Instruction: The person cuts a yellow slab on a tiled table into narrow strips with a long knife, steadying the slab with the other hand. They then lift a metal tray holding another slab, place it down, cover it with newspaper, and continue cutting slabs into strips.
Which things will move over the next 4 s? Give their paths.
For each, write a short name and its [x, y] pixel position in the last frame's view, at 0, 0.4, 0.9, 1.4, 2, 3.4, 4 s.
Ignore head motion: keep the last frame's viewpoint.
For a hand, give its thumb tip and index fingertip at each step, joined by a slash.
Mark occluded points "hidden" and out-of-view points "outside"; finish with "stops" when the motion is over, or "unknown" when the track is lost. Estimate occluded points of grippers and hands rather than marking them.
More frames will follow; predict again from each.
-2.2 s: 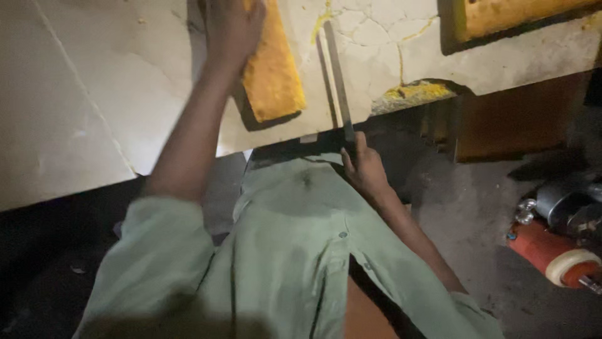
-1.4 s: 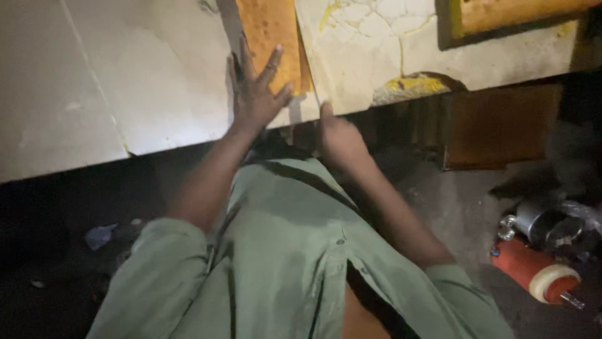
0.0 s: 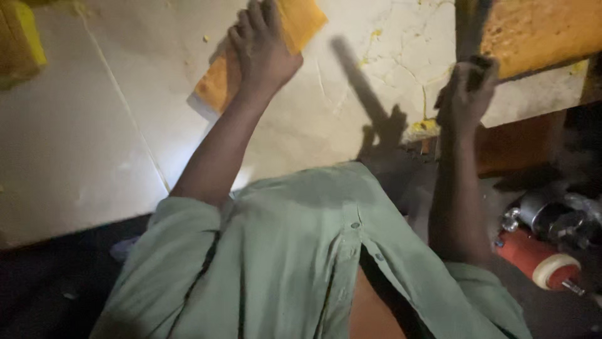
narrow yellow cake slab: [260, 52] [298, 138] [292, 141] [293, 144] [292, 137] stops
long knife: [473, 38] [377, 116] [354, 118] [365, 162] [351, 134] [346, 146] [331, 110]
left hand: [291, 54]/outside [328, 152]/[333, 104] [347, 130]/[341, 100] [346, 127]/[337, 97] [341, 123]/[332, 93] [334, 124]/[323, 94] [330, 125]/[318, 94]
right hand: [453, 71]/[462, 67] [385, 159]/[390, 155] [366, 170]/[369, 151] [369, 219]/[380, 186] [359, 186]/[367, 157] [346, 209]/[362, 168] [337, 177]/[346, 143]

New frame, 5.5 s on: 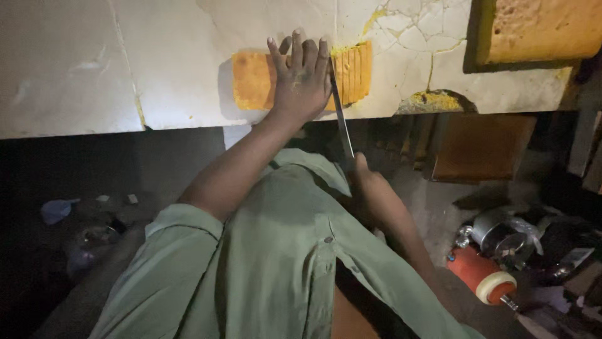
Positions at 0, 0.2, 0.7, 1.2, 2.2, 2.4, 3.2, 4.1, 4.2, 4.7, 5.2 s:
long knife: [343, 124] [330, 88] [340, 129] [322, 65] [317, 73] [311, 39] [316, 103] [308, 68] [306, 53] [303, 86] [313, 120]
left hand: [328, 77]/[320, 40] [326, 78]/[317, 38] [323, 78]/[315, 39] [320, 73]/[310, 36] [314, 76]/[303, 38] [309, 72]/[299, 34] [305, 73]/[295, 36] [298, 77]/[288, 35] [296, 72]/[284, 34] [294, 74]/[280, 36] [290, 72]/[279, 35]
right hand: [345, 167]/[350, 151] [333, 149]/[345, 128] [343, 158]/[341, 159] [318, 147]/[334, 101] [325, 137]/[333, 114] [306, 120]/[323, 84] [309, 170]/[326, 132] [310, 136]/[321, 104] [303, 124]/[316, 91] [313, 154]/[321, 124] [323, 167]/[325, 146]

